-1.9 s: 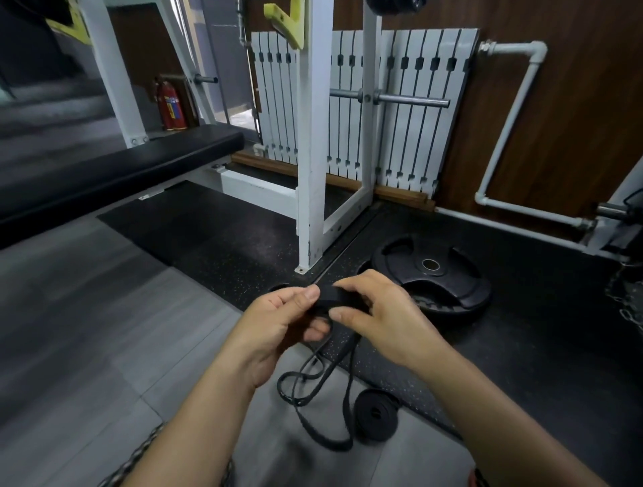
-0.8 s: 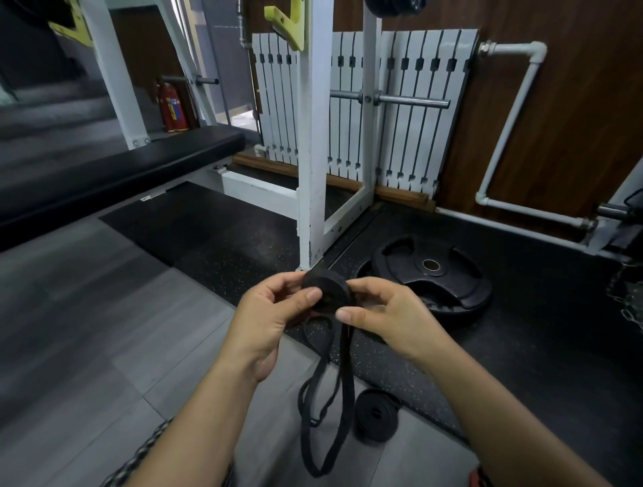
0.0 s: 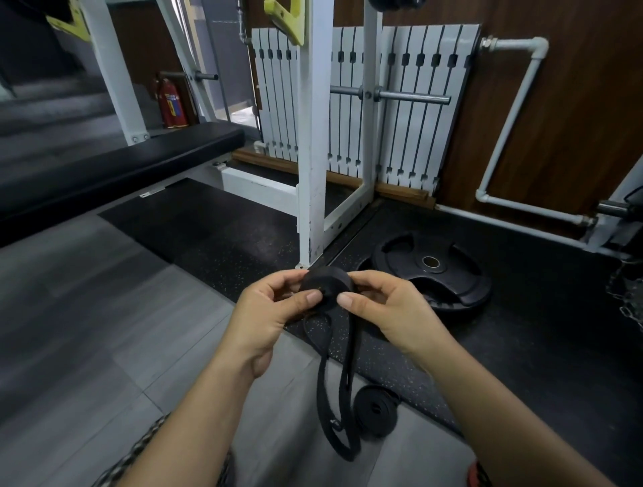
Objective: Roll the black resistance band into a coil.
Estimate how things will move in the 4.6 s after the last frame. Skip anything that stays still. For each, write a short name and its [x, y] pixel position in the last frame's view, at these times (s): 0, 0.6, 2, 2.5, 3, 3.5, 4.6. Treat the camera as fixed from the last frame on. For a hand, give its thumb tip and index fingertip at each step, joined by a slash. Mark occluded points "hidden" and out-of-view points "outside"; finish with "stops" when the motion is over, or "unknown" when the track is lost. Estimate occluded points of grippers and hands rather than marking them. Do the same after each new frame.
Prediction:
black resistance band: [327, 289] [330, 306] [359, 292] [370, 311] [378, 302] [365, 290] [394, 275]
left hand: [322, 298]/[318, 272] [326, 310]/[333, 282] [348, 304]/[346, 288] [359, 312]/[366, 285] [361, 302]/[363, 278] [343, 280]/[358, 277] [376, 280]/[371, 260]
right hand: [334, 295]/[333, 281] [331, 310]/[323, 294] [364, 300]/[362, 281] [372, 316]/[366, 293] [385, 309]/[382, 293] [374, 310]/[374, 289] [410, 278]/[408, 253]

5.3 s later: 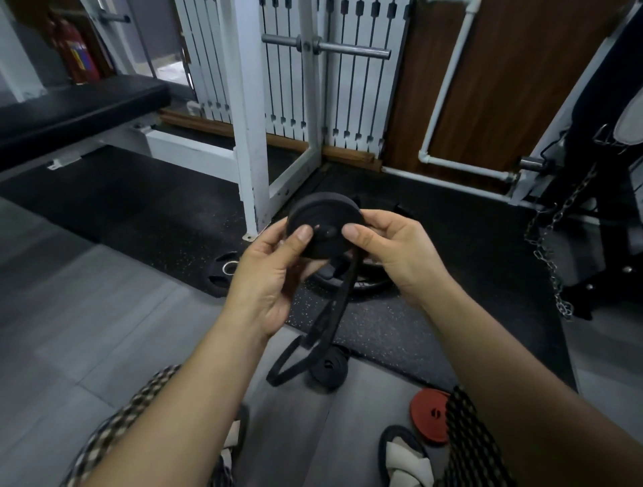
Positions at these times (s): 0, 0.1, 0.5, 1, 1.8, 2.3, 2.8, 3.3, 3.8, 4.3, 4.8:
black resistance band: [325, 227] [330, 232] [313, 241] [297, 249] [345, 275] [385, 262] [440, 266] [411, 313] [441, 292] [461, 323] [466, 303]
left hand: [314, 229]/[316, 213] [318, 232]/[317, 207] [301, 239]/[300, 218] [289, 241]/[290, 229] [345, 254]/[349, 235] [380, 236]/[381, 230] [420, 234]/[432, 236] [416, 286]/[424, 273] [421, 259]/[431, 254] [469, 292]/[477, 291] [457, 266]/[464, 268]
right hand: [342, 228]/[337, 212] [345, 232]/[341, 217] [329, 250]/[325, 230] [317, 243]/[308, 234] [365, 271]/[355, 266] [408, 263]/[397, 261] [459, 279]/[447, 271] [429, 305]/[424, 279] [468, 299]/[450, 281] [470, 317]/[471, 301] [483, 299]/[476, 287]

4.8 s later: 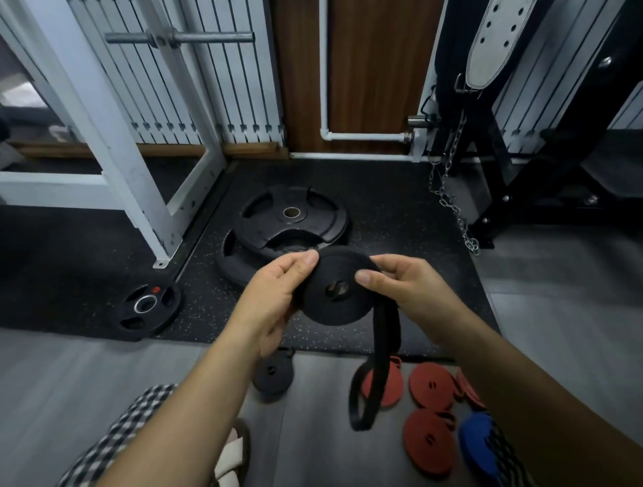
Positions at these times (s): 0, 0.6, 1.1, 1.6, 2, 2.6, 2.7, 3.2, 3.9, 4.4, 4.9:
black resistance band: [338, 287] [334, 301] [330, 279] [325, 294] [321, 286] [336, 320] [336, 314] [336, 307] [333, 282] [314, 279] [323, 279]
left hand: [319, 253]/[331, 251] [323, 260]/[335, 265] [299, 249]/[313, 248] [315, 258]/[314, 257] [299, 252]/[300, 255] [342, 276]/[344, 283] [333, 267]/[338, 275] [350, 293]/[336, 270] [327, 261]/[316, 259] [307, 257]/[303, 254] [309, 264]/[322, 269]
right hand: [352, 278]/[345, 268] [348, 286]/[342, 274] [349, 279]/[339, 275] [346, 284]/[338, 275] [345, 276]/[334, 270] [346, 294]/[341, 286] [349, 287]/[344, 277] [354, 287]/[348, 281] [360, 277]/[351, 278] [354, 274]/[337, 274] [346, 280]/[344, 262]

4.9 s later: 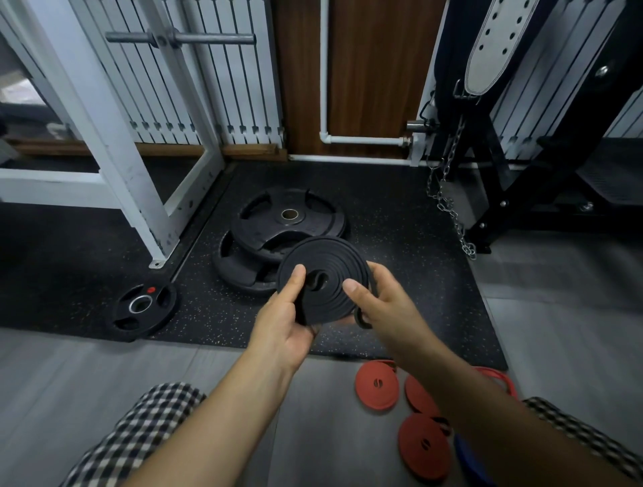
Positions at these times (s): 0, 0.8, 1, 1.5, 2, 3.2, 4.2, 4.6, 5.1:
black resistance band: [321, 280] [324, 332] [325, 322] [316, 306] [298, 299] [321, 413] [319, 376] stops
left hand: [308, 265]/[320, 270] [326, 271]/[331, 290] [323, 269]/[331, 277] [302, 256]/[312, 266] [274, 258]/[293, 268] [314, 417]/[316, 429] [335, 389]/[298, 371] [333, 387]/[301, 365] [335, 381]/[301, 363]
right hand: [345, 282]/[343, 264] [339, 313]/[332, 292] [344, 297]/[333, 282] [362, 264]/[341, 261] [322, 297]/[319, 267] [335, 407]/[334, 394] [329, 367]/[334, 356] [328, 363]/[338, 353] [328, 369]/[331, 348]

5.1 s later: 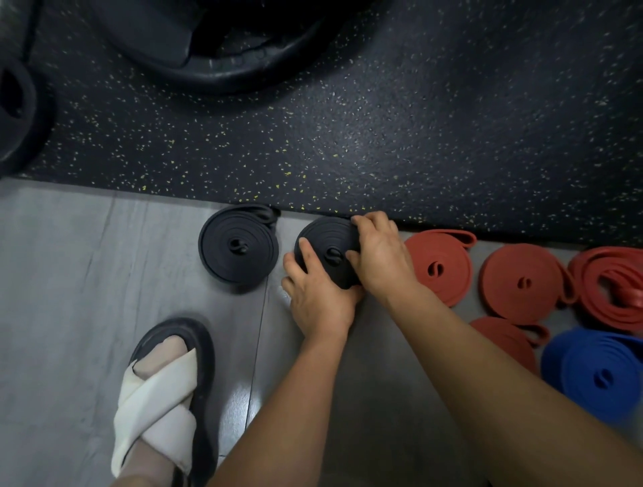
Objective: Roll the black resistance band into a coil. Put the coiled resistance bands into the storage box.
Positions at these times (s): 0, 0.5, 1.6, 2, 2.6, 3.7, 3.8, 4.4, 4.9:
left hand: [359, 270]/[299, 235] [358, 273]/[300, 231] [327, 284]/[294, 251] [330, 292]/[292, 260] [403, 424]/[369, 379] [413, 400]/[413, 396] [437, 394]/[429, 380] [519, 418]/[500, 394] [598, 396]/[552, 364]
right hand: [347, 249]/[354, 209] [356, 248]/[359, 210] [337, 262]/[356, 212] [364, 307]/[374, 267] outside/[438, 461] [603, 359]/outside [599, 363]/outside [568, 414]/[640, 342] [567, 405]/[642, 347]

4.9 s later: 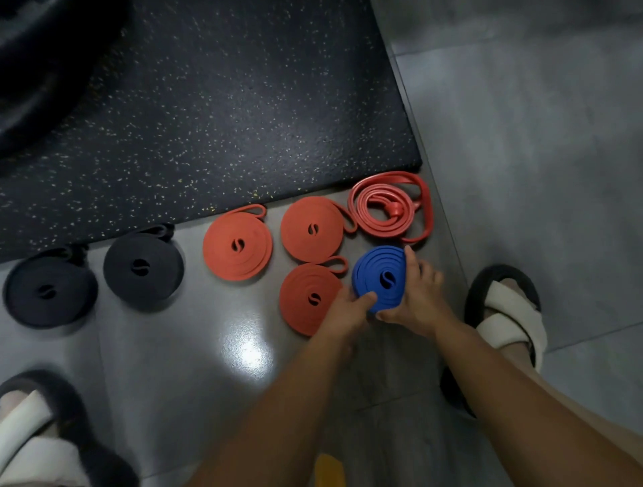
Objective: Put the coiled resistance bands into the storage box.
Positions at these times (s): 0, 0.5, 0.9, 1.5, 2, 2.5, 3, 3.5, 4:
coiled blue resistance band: [385, 278] [376, 269] [246, 265] [180, 374] outside [244, 456] hidden hidden hidden
left hand: [373, 293]/[355, 283] [354, 271]/[349, 267] [231, 262]/[223, 249] [128, 342]/[170, 265] [242, 431]/[310, 440] [157, 418]/[226, 419] unknown
right hand: [374, 310]/[409, 243] [353, 308]/[401, 246] [302, 225]/[278, 227] [182, 309]/[200, 288] [347, 472]/[328, 429] [251, 411]/[273, 377] outside unknown

